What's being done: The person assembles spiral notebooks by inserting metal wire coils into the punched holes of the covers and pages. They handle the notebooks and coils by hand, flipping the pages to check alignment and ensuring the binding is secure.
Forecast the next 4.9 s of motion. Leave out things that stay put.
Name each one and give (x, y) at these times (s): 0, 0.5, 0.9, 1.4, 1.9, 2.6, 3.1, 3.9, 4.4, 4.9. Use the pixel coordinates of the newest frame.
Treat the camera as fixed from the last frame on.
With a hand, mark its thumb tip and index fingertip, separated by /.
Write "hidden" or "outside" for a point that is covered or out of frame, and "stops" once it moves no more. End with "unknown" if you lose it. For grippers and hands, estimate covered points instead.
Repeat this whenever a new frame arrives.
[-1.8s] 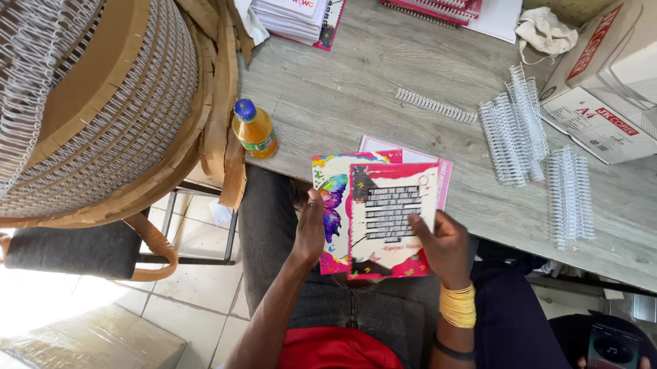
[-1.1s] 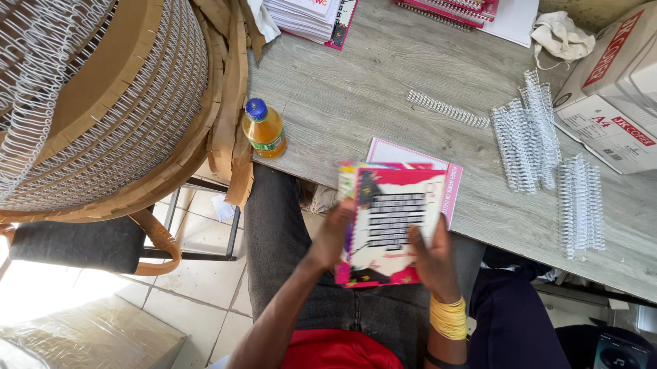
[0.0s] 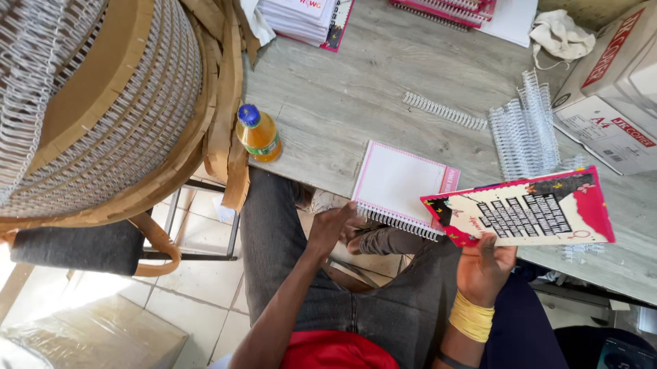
pink and cream quote cover: (524, 212) (535, 245) (477, 227) (453, 214) (446, 216) (435, 213) hidden hidden hidden hidden
pink-bordered notebook with wire coil: (404, 189) (392, 204) (378, 189) (369, 186) (369, 185) (371, 173) (390, 220) (385, 215) (391, 213) (398, 215)
left hand: (356, 212)/(359, 225) (358, 241)/(370, 245) (393, 238)/(399, 242) (395, 237)/(392, 248) (395, 236)/(391, 241) (401, 246)/(395, 253) (387, 259)/(369, 249) (369, 243)/(367, 227) (370, 242)/(363, 217) (370, 240)/(358, 219)
right hand: (494, 241)/(513, 219) (509, 279)/(531, 249) (485, 266)/(492, 245) (465, 241)/(467, 232) (458, 238)/(459, 234) (440, 238)/(446, 218) (421, 254)/(418, 253) (425, 251)/(416, 256) (438, 252)/(432, 258) (433, 253)/(430, 259)

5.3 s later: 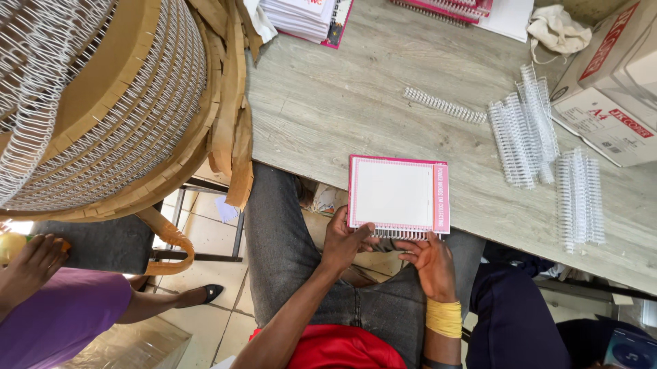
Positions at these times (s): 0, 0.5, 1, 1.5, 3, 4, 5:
pink-bordered notebook with wire coil: (399, 197) (400, 206) (384, 263) outside hidden hidden hidden
left hand: (376, 227)/(364, 213) (375, 239)/(373, 218) (366, 211)/(371, 201) (352, 206)/(343, 181) (386, 228)/(386, 227) (370, 233)/(370, 238) (375, 231)/(379, 231)
right hand: (433, 235)/(420, 249) (428, 243)/(415, 240) (415, 268)/(407, 258) outside outside outside outside

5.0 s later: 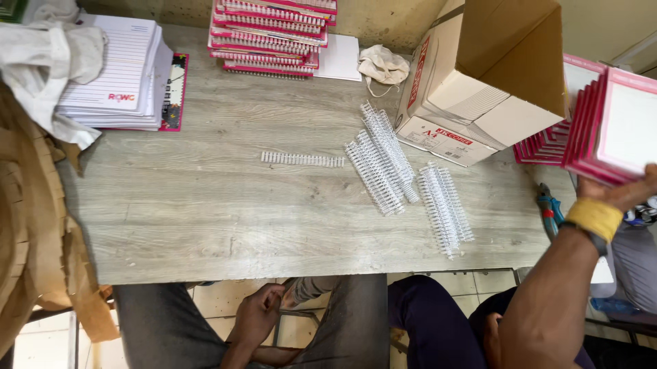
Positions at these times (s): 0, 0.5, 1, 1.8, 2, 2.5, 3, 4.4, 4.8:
stack of unbound pink notebooks: (614, 128) (360, 212) (129, 251) (94, 256) (99, 249) stops
pink-bordered block of punched pages: (631, 123) (369, 209) (104, 251) (51, 264) (63, 262) (66, 253) (141, 279) (270, 255) (269, 254)
left hand: (281, 299)/(287, 297) (266, 313)/(262, 280) (105, 299)/(95, 270) (113, 317)/(100, 305) (132, 314)/(118, 303) (130, 296)/(120, 283) outside (225, 270)/(231, 245) (223, 264)/(228, 254)
right hand: (653, 168)/(637, 161) (399, 260)/(397, 229) (161, 284)/(163, 284) (171, 328)/(175, 290) (172, 326)/(175, 289) (161, 324)/(159, 285) (195, 306)/(196, 303) (316, 260)/(319, 238) (314, 256)/(315, 246)

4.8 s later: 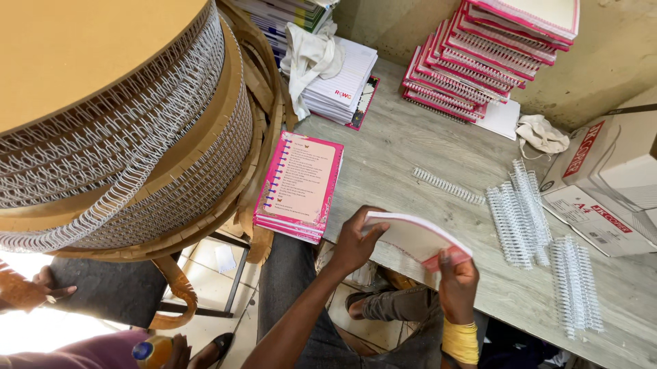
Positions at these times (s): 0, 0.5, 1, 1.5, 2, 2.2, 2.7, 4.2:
pink-bordered block of punched pages: (419, 238) (421, 244) (422, 231) (390, 246) (390, 247) (392, 246) (391, 247) (386, 251)
white wire binding coil: (448, 187) (448, 187) (448, 187) (448, 187) (451, 188) (445, 248) (382, 282) (393, 285)
left hand: (389, 228)/(387, 224) (380, 234)/(381, 232) (388, 224)/(390, 220) (356, 277)/(364, 285) (358, 278)/(361, 279) (355, 266)/(358, 269) (355, 265)/(361, 268) (360, 286)/(360, 289)
right hand: (446, 258)/(445, 252) (441, 263)/(439, 259) (449, 247)/(449, 245) (443, 225)/(441, 223) (444, 211)/(452, 222) (416, 270)/(418, 272) (369, 294)/(375, 304) (373, 280)/(369, 297)

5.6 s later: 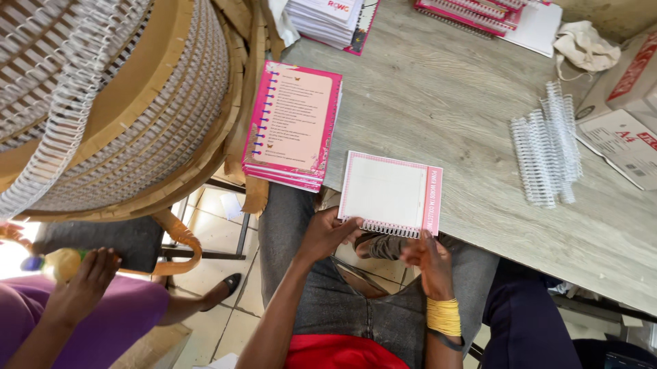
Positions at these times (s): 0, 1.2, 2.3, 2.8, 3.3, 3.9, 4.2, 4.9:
pink-bordered block of punched pages: (391, 193) (437, 185) (431, 213) stops
white wire binding coil: (382, 228) (445, 233) stops
pink cover with letter and quote: (295, 118) (295, 118) (360, 196) (357, 189) (386, 182) (408, 186) (413, 192) (408, 195)
cream RCWG butterfly cover: hidden hidden (294, 129) (291, 157) (317, 167) (288, 75) (287, 141) (278, 130)
left hand: (362, 226)/(358, 227) (356, 231)/(359, 250) (289, 206)/(296, 171) (276, 219)/(266, 214) (311, 232)/(322, 232) (265, 166)/(263, 144) (276, 180)/(274, 186) (253, 159)/(215, 149)
right hand: (429, 233)/(413, 252) (444, 229)/(444, 256) (397, 236)/(398, 220) (392, 232)/(389, 214) (397, 237)/(392, 227) (426, 234)/(419, 228) (431, 236)/(425, 228) (428, 237)/(419, 227)

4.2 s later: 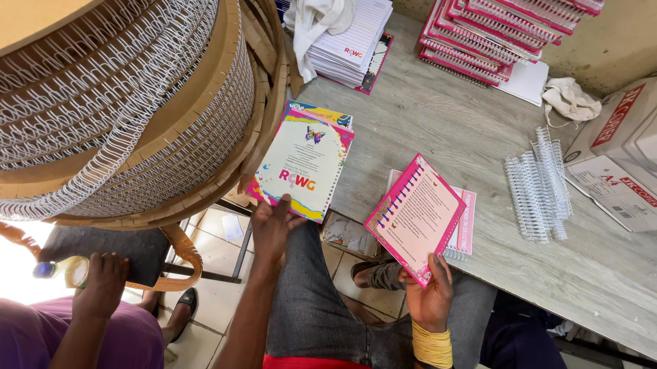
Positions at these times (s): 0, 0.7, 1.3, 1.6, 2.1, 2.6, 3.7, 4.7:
pink cover with letter and quote: (416, 218) (411, 221) (421, 213) (417, 218) (449, 241) (443, 259) (388, 262) (418, 266)
cream RCWG butterfly cover: (301, 165) (294, 155) (385, 186) (388, 203) (395, 202) (400, 226) (393, 271) (401, 274)
left hand: (288, 201)/(286, 206) (269, 179)/(235, 169) (363, 228)/(364, 225) (370, 231)/(370, 220) (363, 228)/(356, 210) (399, 273)/(396, 250) (337, 258)/(363, 246) (312, 254)/(368, 252)
right hand: (432, 262)/(426, 254) (429, 264)/(421, 253) (419, 260)/(412, 264) (411, 263)/(400, 271) (475, 271)/(470, 252) (468, 270)/(470, 251) (435, 305)/(410, 295) (468, 284)/(470, 259)

